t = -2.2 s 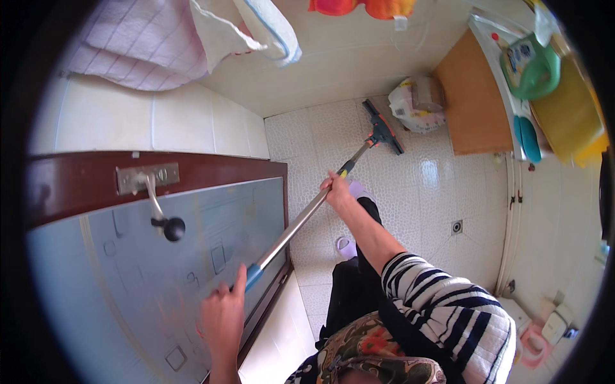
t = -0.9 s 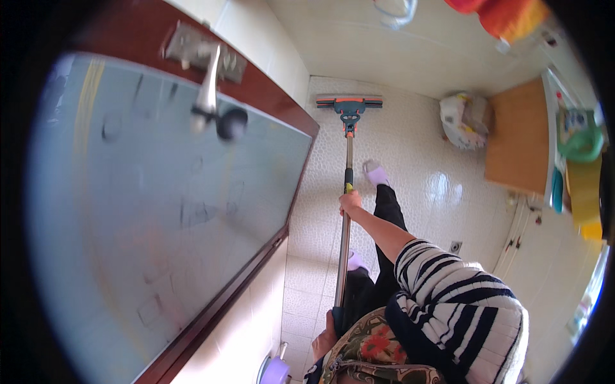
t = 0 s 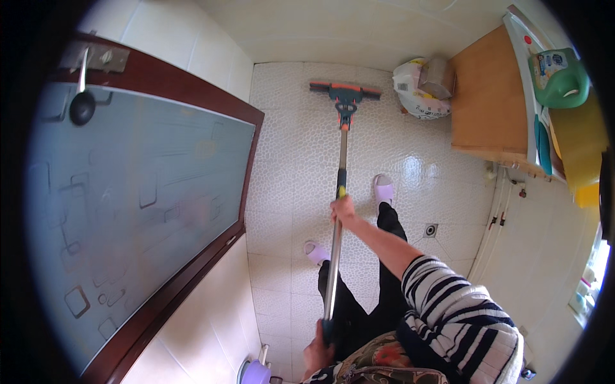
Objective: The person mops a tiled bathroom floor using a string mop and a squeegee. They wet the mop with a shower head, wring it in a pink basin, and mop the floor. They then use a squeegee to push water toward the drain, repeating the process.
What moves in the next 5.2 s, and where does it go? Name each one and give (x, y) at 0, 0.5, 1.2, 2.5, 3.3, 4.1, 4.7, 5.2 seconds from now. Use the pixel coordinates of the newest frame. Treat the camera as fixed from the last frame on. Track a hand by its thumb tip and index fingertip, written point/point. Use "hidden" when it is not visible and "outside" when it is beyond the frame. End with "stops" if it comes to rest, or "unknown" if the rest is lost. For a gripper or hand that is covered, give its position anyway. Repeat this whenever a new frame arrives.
sponge squeegee mop with metal handle: (342, 180) (343, 195) (329, 230) (326, 242) (378, 215) (352, 229) (395, 205) (419, 221)
stool covered with white plastic bag, topped with a shiny container: (423, 88) (423, 88) (423, 88) (352, 77) stops
left hand: (332, 345)/(316, 320) (334, 343)/(322, 326) (315, 304)/(306, 289) (296, 320)/(292, 314) (318, 321)/(315, 321) (271, 337)/(267, 334) (360, 245)/(354, 240) (366, 291)/(363, 287)
right hand: (333, 203)/(334, 207) (335, 218)/(337, 221) (434, 118)/(439, 121) (357, 109)/(373, 104) (379, 191)/(381, 194) (350, 221)/(349, 222) (405, 184)/(408, 187) (421, 216)/(424, 212)

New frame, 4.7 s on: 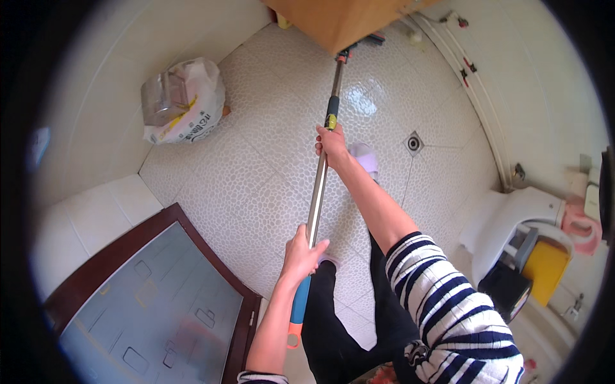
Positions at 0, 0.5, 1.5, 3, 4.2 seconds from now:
sponge squeegee mop with metal handle: (324, 163) (380, 144) (382, 126) (389, 132) (306, 94)
left hand: (322, 244)/(312, 243) (394, 264)/(388, 262) (396, 226)/(389, 227) (392, 235)/(379, 231) (252, 215)/(249, 213)
right hand: (317, 130)/(326, 129) (375, 139)/(375, 131) (382, 133)/(385, 127) (383, 118)/(386, 115) (296, 105)/(310, 99)

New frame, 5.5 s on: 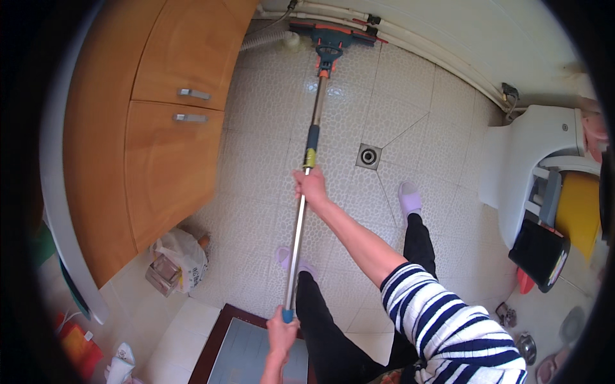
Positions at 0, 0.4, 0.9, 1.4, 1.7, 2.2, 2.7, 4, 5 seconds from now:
sponge squeegee mop with metal handle: (309, 161) (321, 214) (308, 286) (457, 205) (427, 265) (401, 331) (468, 306) (491, 322) (499, 319)
left hand: (295, 319)/(288, 312) (287, 363)/(281, 356) outside (433, 331)/(423, 325) (390, 383)/(381, 378) outside outside outside (481, 358)/(472, 346)
right hand: (297, 174)/(305, 172) (305, 244)/(311, 240) (290, 352)/(298, 344) (439, 195)/(439, 196) (410, 281)/(412, 276) (390, 365)/(393, 360) (459, 311)/(456, 309) (504, 298)/(500, 299) (545, 287)/(541, 282)

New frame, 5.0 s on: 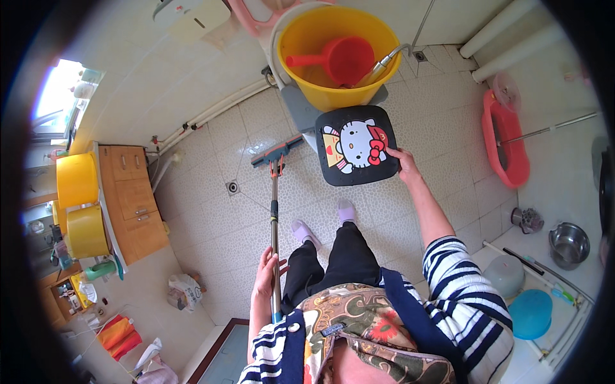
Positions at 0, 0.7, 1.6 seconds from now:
sponge squeegee mop with metal handle: (275, 216) (277, 239) (247, 327)
black Hello Kitty stool: (357, 145) (361, 150) (201, 249)
left hand: (276, 256)/(270, 248) (290, 300)/(292, 289) (250, 344)/(253, 327)
right hand: (388, 149)/(385, 149) (389, 163)/(387, 153) (178, 262)/(180, 253)

